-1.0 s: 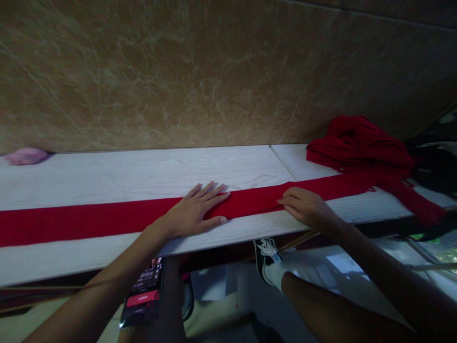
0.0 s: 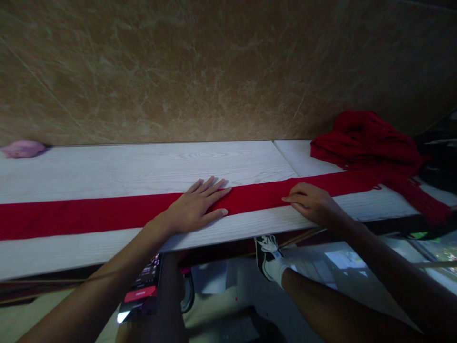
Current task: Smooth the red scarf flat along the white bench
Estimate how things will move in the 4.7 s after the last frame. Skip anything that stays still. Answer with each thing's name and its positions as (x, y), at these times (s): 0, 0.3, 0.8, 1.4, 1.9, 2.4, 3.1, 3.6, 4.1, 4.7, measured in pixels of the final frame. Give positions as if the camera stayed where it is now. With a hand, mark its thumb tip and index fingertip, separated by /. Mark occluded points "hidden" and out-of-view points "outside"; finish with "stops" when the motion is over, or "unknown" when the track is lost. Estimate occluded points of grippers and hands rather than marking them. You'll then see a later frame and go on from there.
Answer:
long red fringed scarf: (136, 212) (138, 212) (132, 207) (144, 210) (153, 209) (150, 209) (149, 210) (154, 210) stops
left hand: (227, 213)/(231, 189) (226, 212)/(231, 189) (210, 213)/(215, 187) (220, 207)/(220, 183) (226, 216)/(228, 189) (220, 206)/(226, 187) (226, 213)/(225, 187) stops
right hand: (288, 199)/(281, 203) (294, 201)/(281, 198) (278, 204)/(270, 186) (248, 199)/(241, 182) (244, 210)/(233, 190) (225, 204)/(214, 180) (235, 207)/(218, 187) (257, 224)/(243, 202) (259, 208)/(247, 190) (228, 208)/(221, 183)

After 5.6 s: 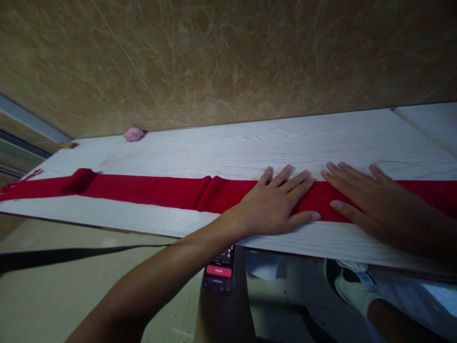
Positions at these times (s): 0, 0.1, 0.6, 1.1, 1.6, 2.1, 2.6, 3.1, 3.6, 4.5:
long red fringed scarf: (223, 195) (223, 195) (223, 195) (222, 195) (222, 196) (219, 193) (226, 195) (221, 196) (222, 195) (181, 188)
right hand: (335, 201)/(321, 172) (332, 203)/(319, 176) (330, 202)/(318, 175) (331, 201)/(318, 175) (331, 202)/(317, 175) (331, 203)/(317, 172) (328, 202)/(315, 174) (330, 202)/(316, 173) (348, 200)/(333, 173) (328, 200)/(313, 175)

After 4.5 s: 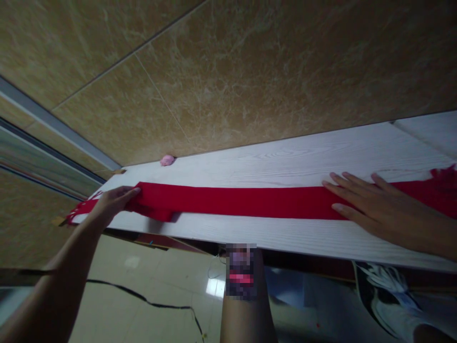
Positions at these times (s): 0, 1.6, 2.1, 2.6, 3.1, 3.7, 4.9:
long red fringed scarf: (207, 200) (231, 205) (239, 206) (233, 205) (243, 204) (241, 203) (210, 206)
left hand: (145, 190)/(139, 193) (209, 209)/(216, 192) (238, 183)/(244, 167) (413, 213)/(428, 196) (388, 225)/(407, 204) (389, 228)/(415, 205) (379, 207)/(398, 198)
right hand: (334, 208)/(320, 186) (414, 196)/(390, 176) outside (448, 214)/(421, 213) outside/(435, 211) outside unknown

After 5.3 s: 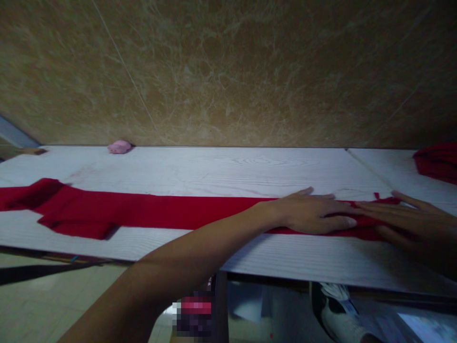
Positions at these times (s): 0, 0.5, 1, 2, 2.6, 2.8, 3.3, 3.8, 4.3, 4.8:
long red fringed scarf: (171, 212) (170, 211) (169, 210) (192, 210) (195, 209) (200, 209) (204, 209) (201, 210) (185, 211) (188, 212)
left hand: (354, 227)/(360, 212) (332, 226)/(347, 205) (335, 222)/(346, 203) (336, 233)/(359, 229) (334, 238)/(363, 238) (336, 239)/(363, 236) (344, 243)/(363, 232) (336, 226)/(339, 205) (321, 208)/(317, 199) (325, 215)/(331, 195)
right hand: (375, 227)/(352, 212) (387, 225)/(357, 203) (367, 219)/(337, 196) (408, 228)/(350, 199) (415, 236)/(352, 204) (413, 231)/(359, 197) (454, 218)/(402, 187) (350, 206)/(336, 188) (323, 211)/(316, 188) (345, 205)/(385, 215)

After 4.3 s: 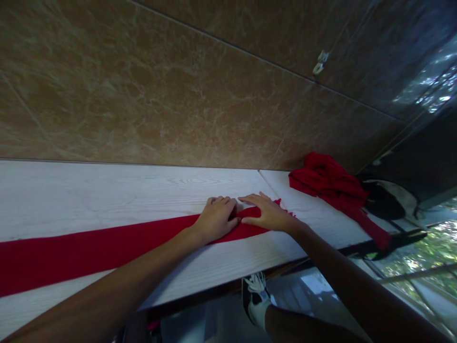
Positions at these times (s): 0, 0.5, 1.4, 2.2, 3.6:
long red fringed scarf: (93, 251) (97, 252) (121, 246) (23, 266) outside
left hand: (239, 219)/(237, 212) (241, 224)/(244, 207) (245, 231)/(245, 216) (239, 226)/(235, 204) (155, 185)/(140, 189)
right hand: (241, 220)/(237, 202) (251, 214)/(272, 217) (236, 211)/(229, 198) (260, 208)/(256, 196) (190, 235)/(203, 245)

